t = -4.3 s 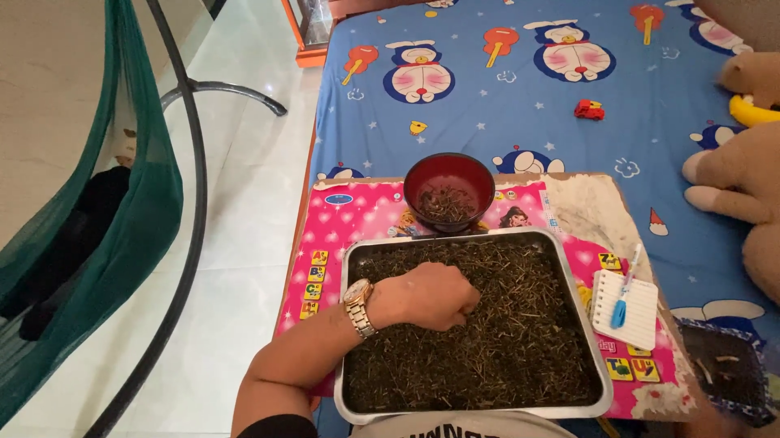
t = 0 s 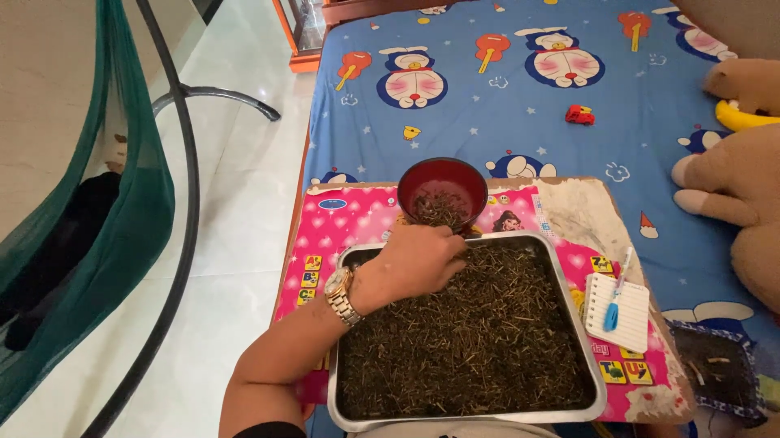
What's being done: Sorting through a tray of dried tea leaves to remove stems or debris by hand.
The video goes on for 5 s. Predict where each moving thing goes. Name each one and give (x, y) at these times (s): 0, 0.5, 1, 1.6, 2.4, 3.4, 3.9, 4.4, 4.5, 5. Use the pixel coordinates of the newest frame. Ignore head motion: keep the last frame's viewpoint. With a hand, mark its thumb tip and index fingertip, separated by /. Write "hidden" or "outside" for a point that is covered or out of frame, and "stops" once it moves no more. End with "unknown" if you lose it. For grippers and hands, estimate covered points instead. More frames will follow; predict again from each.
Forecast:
dried tea stem: hidden hidden hidden hidden hidden (460, 292) (483, 227) hidden hidden hidden
left hand: (460, 267)/(453, 258) (445, 319)/(440, 309) (436, 313)/(428, 298) (444, 309)/(439, 301) (449, 293)/(443, 292) (457, 291)/(456, 289) (451, 276)/(450, 271) (453, 280)/(445, 244) (463, 296)/(459, 247) (451, 305)/(449, 295)

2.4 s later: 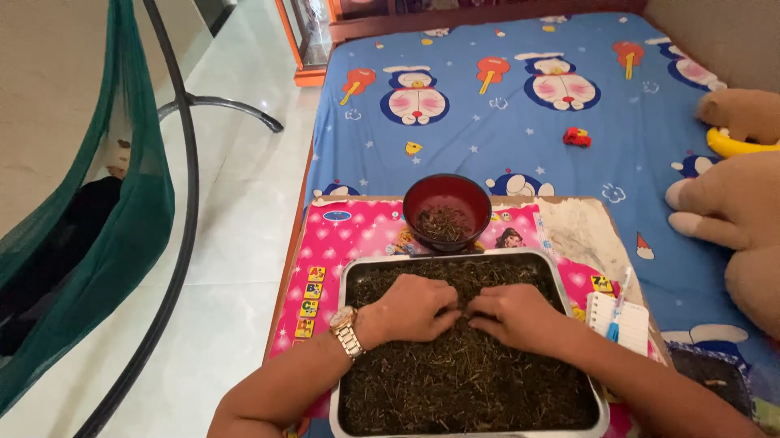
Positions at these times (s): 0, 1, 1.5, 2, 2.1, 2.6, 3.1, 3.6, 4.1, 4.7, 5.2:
dried tea stem: hidden (465, 310) (488, 245) hidden hidden hidden hidden hidden hidden hidden hidden
dried tea stem: hidden hidden hidden hidden hidden hidden (466, 308) (441, 266) hidden hidden hidden
left hand: (454, 310)/(448, 309) (461, 308)/(460, 307) (456, 293)/(455, 289) (459, 298)/(451, 261) (468, 314)/(465, 265) (456, 323)/(453, 313) (466, 318)/(463, 306) (442, 276)/(442, 272) (439, 304)/(442, 289) (449, 321)/(443, 308) (468, 323)/(453, 307)
right hand: (471, 320)/(473, 313) (468, 311)/(462, 314) (491, 252)/(489, 248) (485, 289)/(485, 268) (488, 314)/(490, 290) (470, 314)/(475, 315) (469, 304)/(468, 305) (480, 287)/(477, 264) (473, 320)/(475, 301) (469, 305)/(471, 307) (478, 297)/(463, 288)

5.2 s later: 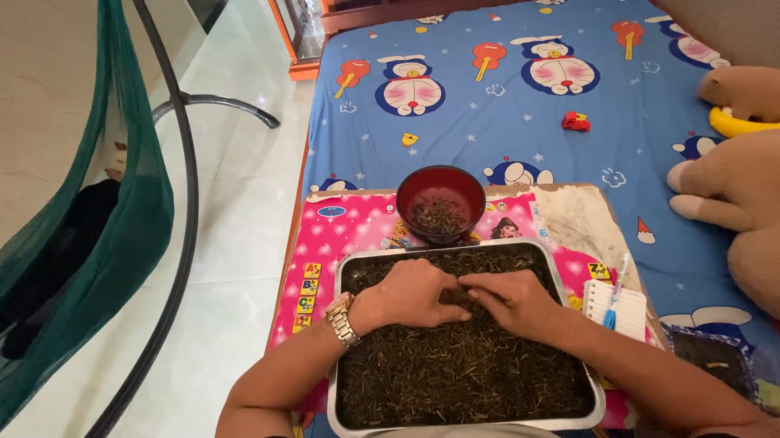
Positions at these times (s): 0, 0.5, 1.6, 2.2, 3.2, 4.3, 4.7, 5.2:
dried tea stem: hidden (463, 295) (427, 212) hidden hidden hidden hidden hidden
left hand: (465, 315)/(450, 299) (457, 303)/(455, 300) (423, 225)/(432, 203) (456, 275)/(458, 272) (439, 311)/(433, 301) stops
right hand: (475, 289)/(460, 280) (477, 283)/(459, 267) (473, 289)/(456, 273) (470, 289)/(464, 247) (462, 309)/(463, 305) (450, 255)/(443, 236) (466, 313)/(467, 301) (459, 320)/(464, 312)

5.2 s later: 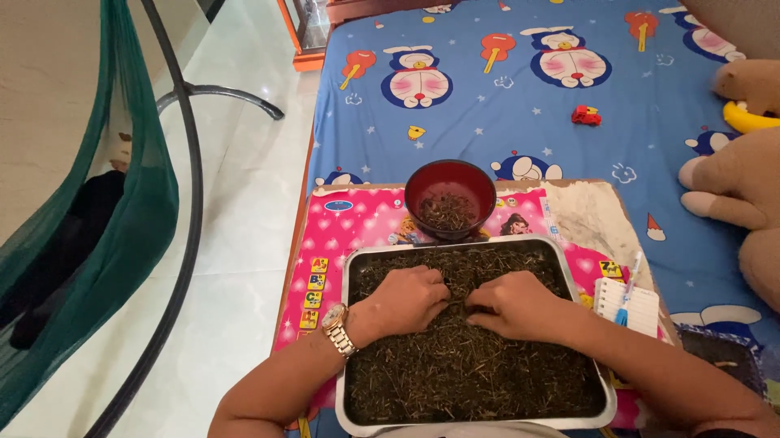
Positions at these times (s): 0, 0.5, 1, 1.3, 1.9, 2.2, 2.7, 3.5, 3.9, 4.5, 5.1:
dried tea stem: hidden (469, 307) (455, 204) hidden hidden hidden hidden hidden hidden hidden hidden
dried tea stem: hidden hidden hidden hidden hidden hidden (482, 297) (457, 207) hidden hidden hidden
left hand: (445, 304)/(442, 299) (445, 303)/(441, 298) (446, 302)/(441, 298) (444, 302)/(441, 297) (447, 303)/(441, 298) (458, 305)/(445, 296) (455, 314)/(445, 304) (453, 316)/(443, 305) (456, 319)/(448, 306) (455, 333)/(448, 312) (454, 301)/(447, 300)
right hand: (470, 317)/(474, 309) (468, 309)/(477, 310) (459, 213)/(458, 206) (479, 323)/(479, 306) (478, 310)/(487, 306) (477, 303)/(481, 302) (484, 300)/(489, 296) (464, 218)/(460, 199) (480, 318)/(482, 302) (472, 339)/(473, 313) (464, 320)/(467, 300)

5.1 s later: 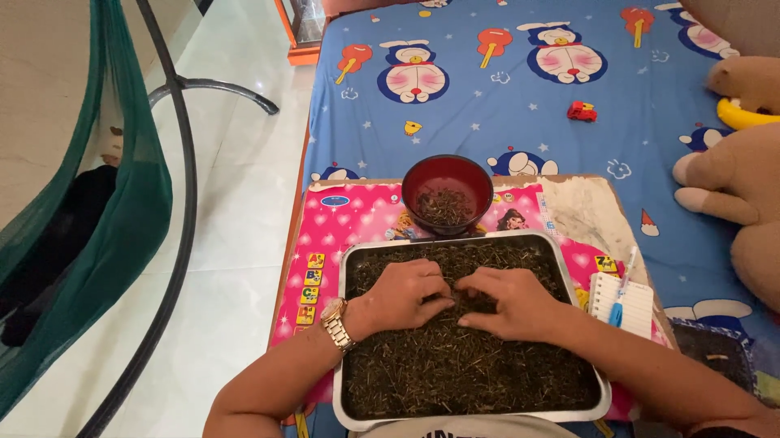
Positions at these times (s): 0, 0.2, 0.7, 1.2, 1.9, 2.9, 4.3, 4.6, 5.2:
dried tea stem: hidden hidden hidden hidden hidden hidden (459, 282) (470, 211) hidden
left hand: (451, 298)/(444, 296) (456, 298)/(451, 298) (458, 303)/(451, 291) (466, 319)/(466, 287) (463, 307)/(456, 304) (449, 286)/(451, 284) (453, 290)/(453, 288) (453, 287)/(453, 287) (454, 317)/(448, 302)
right hand: (461, 317)/(464, 296) (461, 307)/(459, 296) (465, 298)/(464, 295) (470, 309)/(460, 307) (464, 308)/(464, 303) (451, 274)/(450, 256) (463, 278)/(463, 282) (475, 220)/(471, 216) (487, 312)/(491, 295)

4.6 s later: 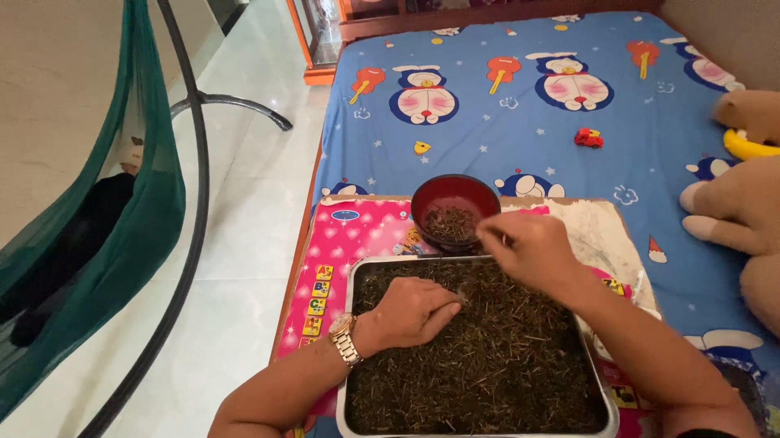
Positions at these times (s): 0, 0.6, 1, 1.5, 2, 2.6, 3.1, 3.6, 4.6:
dried tea stem: hidden hidden (478, 312) (480, 233) hidden hidden hidden hidden hidden
dried tea stem: hidden hidden hidden hidden hidden (477, 319) (480, 269) hidden hidden
left hand: (460, 304)/(459, 303) (460, 335)/(454, 319) (458, 327)/(452, 322) (452, 311)/(450, 309) (455, 315)/(449, 304) (458, 348)/(452, 326) (456, 342)/(452, 328) stops
right hand: (482, 238)/(479, 235) (492, 330)/(497, 314) (480, 315)/(483, 316) (482, 239)/(486, 239) (482, 324)/(494, 310) (488, 324)/(484, 324) (491, 271)/(484, 271) (475, 312)/(476, 300) (476, 248)/(479, 248)

